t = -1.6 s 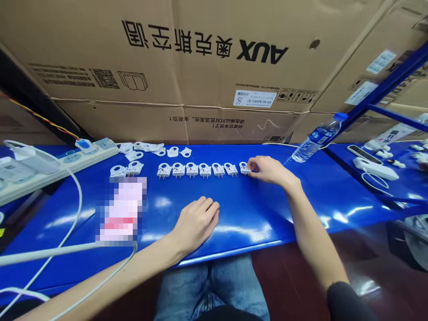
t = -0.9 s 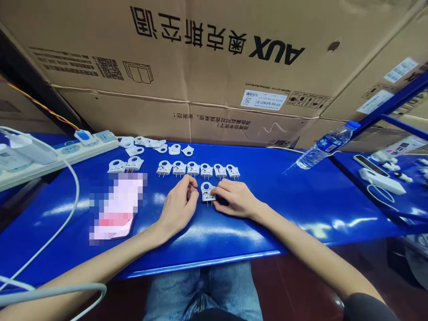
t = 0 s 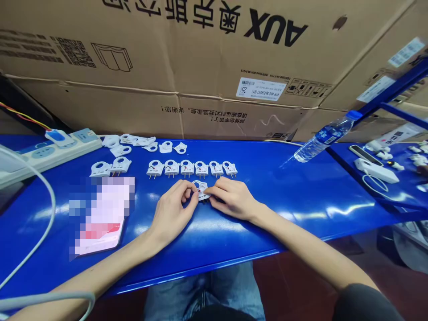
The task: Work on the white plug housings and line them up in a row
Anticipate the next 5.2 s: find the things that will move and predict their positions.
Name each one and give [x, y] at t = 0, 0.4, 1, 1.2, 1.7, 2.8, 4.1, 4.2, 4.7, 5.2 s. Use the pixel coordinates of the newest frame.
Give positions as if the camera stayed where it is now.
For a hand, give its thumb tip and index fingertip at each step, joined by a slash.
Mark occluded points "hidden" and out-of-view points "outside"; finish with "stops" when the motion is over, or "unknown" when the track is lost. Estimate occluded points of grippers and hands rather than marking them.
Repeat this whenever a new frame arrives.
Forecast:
white plug housing: [201, 189] [217, 163] [241, 165] [241, 165] hidden [243, 166] stops
white plug housing: [229, 168] [229, 168] [229, 168] [229, 168] [231, 166] [206, 192] [228, 166] stops
white plug housing: [216, 168] [216, 168] [216, 168] [216, 168] [216, 168] [216, 168] [216, 168] [216, 168] [216, 170] [206, 184]
right hand: [211, 194]/[205, 193] [226, 170]/[222, 167] [248, 172]/[245, 169] [249, 170]/[244, 166] [234, 172]/[234, 170] [211, 199]/[210, 199] [232, 169]/[230, 166] [228, 171]/[226, 166] [222, 175]/[221, 172] [216, 189]/[213, 189]

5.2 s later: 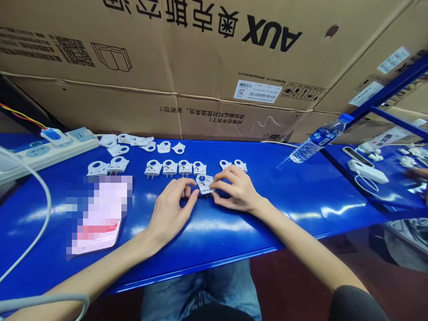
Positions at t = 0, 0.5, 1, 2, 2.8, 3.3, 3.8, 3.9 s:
white plug housing: [205, 184] [204, 190] [211, 172] [214, 166] stops
white plug housing: [199, 168] [199, 168] [199, 168] [198, 169] [201, 184] [201, 184] [201, 163] [200, 163]
left hand: [197, 191]/[196, 187] [198, 191]/[199, 191] [194, 189]/[195, 192] [194, 192]/[195, 193] [195, 190]/[197, 188] [195, 190]/[196, 192] [197, 195]/[198, 198] [197, 196]/[198, 198]
right hand: [214, 188]/[211, 189] [212, 193]/[208, 194] [218, 178]/[215, 177] [206, 187]/[199, 174] [210, 190]/[209, 193] [209, 191]/[209, 194] [209, 169]/[209, 171] [208, 169]/[207, 171]

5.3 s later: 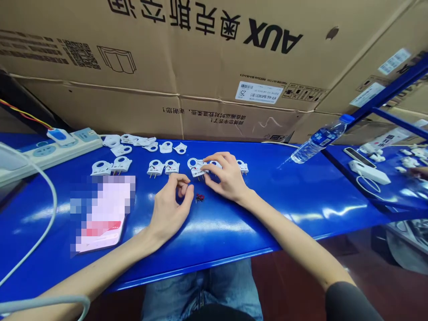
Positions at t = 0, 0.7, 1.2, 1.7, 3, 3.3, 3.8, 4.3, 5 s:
white plug housing: [196, 167] [194, 180] [192, 164] [189, 167] hidden [187, 165] stops
white plug housing: [172, 167] [172, 167] [172, 167] [172, 167] [188, 171] [193, 173] [192, 180] [194, 177] [190, 162]
left hand: [191, 186]/[189, 184] [192, 185]/[190, 183] [197, 191]/[197, 192] [198, 195]/[199, 200] [186, 184]/[186, 185] [188, 181]/[184, 180] [189, 181]/[187, 182] [189, 184]/[190, 184] [198, 196]/[198, 201]
right hand: [206, 172]/[201, 171] [204, 187]/[197, 188] [200, 170]/[197, 167] [195, 173]/[192, 168] [198, 173]/[194, 170] [208, 174]/[199, 174] [204, 180]/[194, 180] [204, 178]/[198, 177] [199, 166]/[195, 161]

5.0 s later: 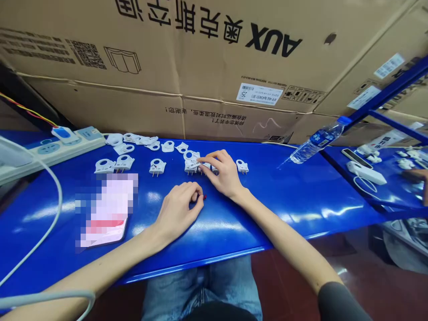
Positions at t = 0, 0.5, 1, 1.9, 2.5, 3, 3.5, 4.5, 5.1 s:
white plug housing: [192, 160] [175, 164] stops
white plug housing: [157, 166] [157, 166] [157, 166] [154, 166] [196, 177] [197, 177] [197, 177] [182, 163] [161, 166]
left hand: [199, 194]/[200, 198] [211, 213]/[213, 217] [212, 216]/[212, 219] [211, 215]/[213, 219] [192, 187]/[192, 185] [193, 182]/[193, 181] [191, 180]/[191, 182] [205, 200]/[201, 197] [202, 196]/[201, 193]
right hand: [201, 165]/[197, 160] [179, 167]/[180, 166] [181, 170]/[180, 168] [157, 172]/[158, 169] [207, 178]/[201, 176] [206, 180]/[201, 178] [205, 181]/[200, 179] [188, 169]/[186, 165] [165, 169]/[165, 166]

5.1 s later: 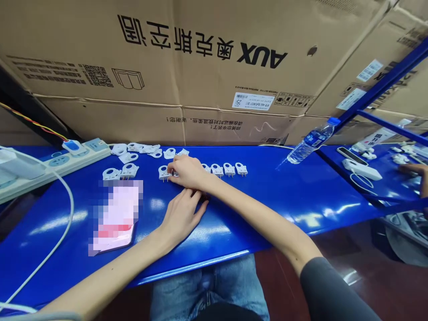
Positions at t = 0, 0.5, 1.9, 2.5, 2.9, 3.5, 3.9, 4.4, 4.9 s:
left hand: [205, 199]/[203, 196] [203, 197]/[203, 191] [199, 194]/[201, 189] [197, 193]/[200, 187] [194, 194]/[198, 186] [197, 194]/[200, 191] [199, 193]/[201, 194] [192, 195]/[196, 193] [197, 196]/[202, 192]
right hand: [169, 175]/[169, 172] [216, 189]/[212, 184] [211, 210]/[205, 194] [209, 213]/[203, 195] [209, 213]/[203, 196] [210, 213]/[201, 196] [210, 214]/[203, 195] [211, 213]/[202, 199] [210, 214]/[202, 195]

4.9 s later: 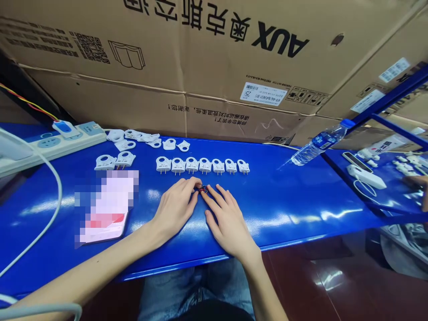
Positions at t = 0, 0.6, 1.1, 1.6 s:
left hand: [195, 191]/[201, 187] [196, 189]/[200, 185] [196, 203]/[193, 187] [206, 224]/[192, 192]
right hand: [207, 211]/[201, 191] [209, 211]/[204, 194] [191, 224]/[212, 185] [194, 223]/[212, 187]

